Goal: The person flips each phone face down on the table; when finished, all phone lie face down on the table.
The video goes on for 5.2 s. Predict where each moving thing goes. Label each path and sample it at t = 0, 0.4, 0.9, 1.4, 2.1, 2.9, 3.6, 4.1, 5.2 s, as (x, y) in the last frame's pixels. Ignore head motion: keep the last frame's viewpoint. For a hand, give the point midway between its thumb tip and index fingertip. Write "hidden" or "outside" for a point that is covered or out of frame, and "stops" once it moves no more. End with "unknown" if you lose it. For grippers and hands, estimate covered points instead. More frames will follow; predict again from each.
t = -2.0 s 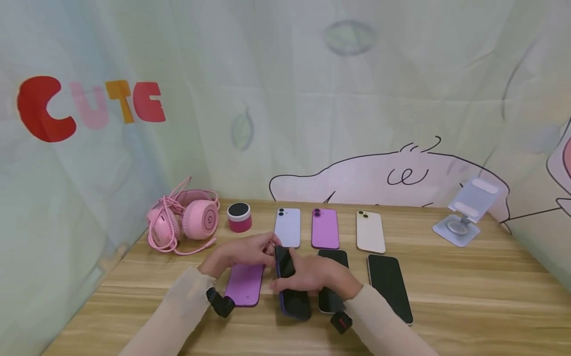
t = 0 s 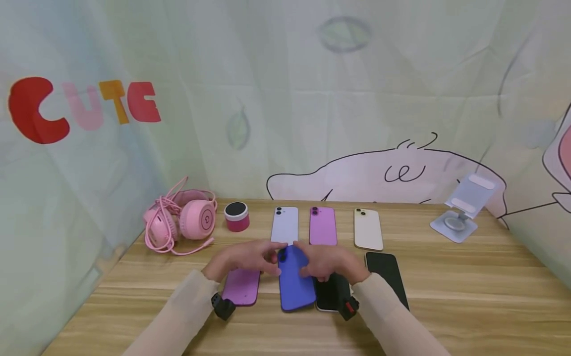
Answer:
blue phone: (296, 278) (289, 280) (288, 280) stops
left hand: (274, 256) (273, 259) (271, 261) (274, 262) (293, 267) (300, 268) (302, 263) (304, 261) (315, 259)
right hand: (284, 258) (282, 262) (279, 266) (280, 265) (294, 270) (320, 264) (324, 263) (319, 267) (308, 266)

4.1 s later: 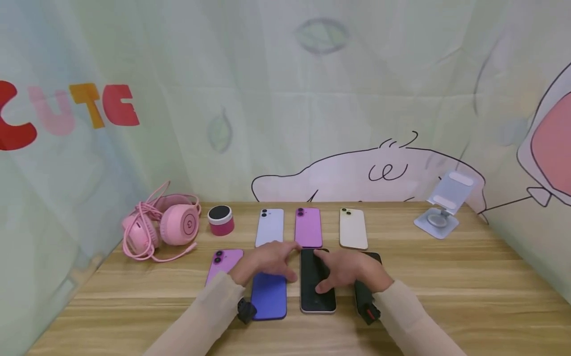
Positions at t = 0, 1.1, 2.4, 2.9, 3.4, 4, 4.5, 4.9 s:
pale lavender phone: (317, 281) (308, 282) (315, 280) (316, 279) (324, 276) (328, 273) (324, 278) (322, 280)
left hand: (289, 262) (299, 261) (290, 259) (291, 255) (299, 250) (302, 256) (299, 260) (299, 262)
right hand: (304, 269) (292, 267) (296, 269) (290, 264) (299, 255) (308, 258) (308, 264) (306, 269)

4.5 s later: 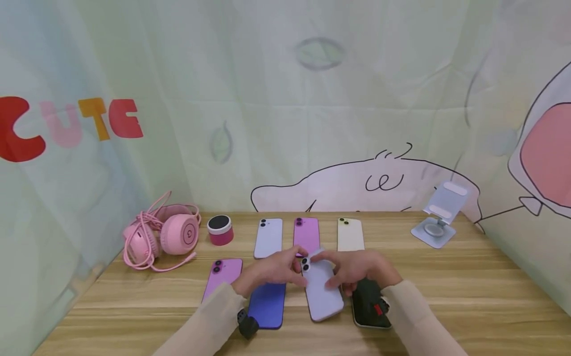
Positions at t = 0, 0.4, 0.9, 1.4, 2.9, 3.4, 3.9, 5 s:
left hand: (297, 268) (297, 270) (296, 271) (299, 274) (333, 280) (337, 278) (340, 276) (334, 280)
right hand: (306, 272) (304, 277) (304, 277) (311, 276) (347, 272) stops

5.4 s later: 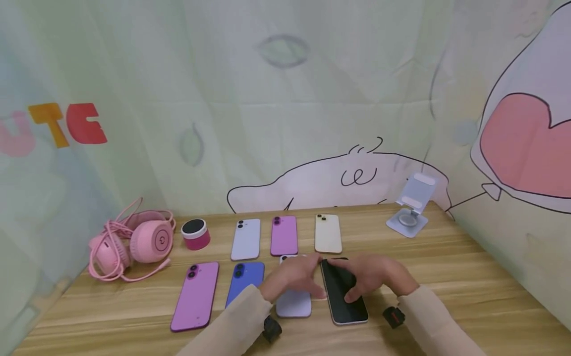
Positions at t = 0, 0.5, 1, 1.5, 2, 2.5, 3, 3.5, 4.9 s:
pale lavender phone: (344, 291) (344, 291) (343, 291) (345, 291) (345, 284) (349, 282) (353, 278) (354, 279) (350, 285)
left hand: (313, 277) (313, 276) (313, 275) (313, 275) (316, 270) (324, 266) (328, 264) (329, 271) (326, 279)
right hand: (325, 278) (316, 283) (316, 281) (316, 279) (319, 271) (325, 263) (333, 257) (335, 257) (334, 275)

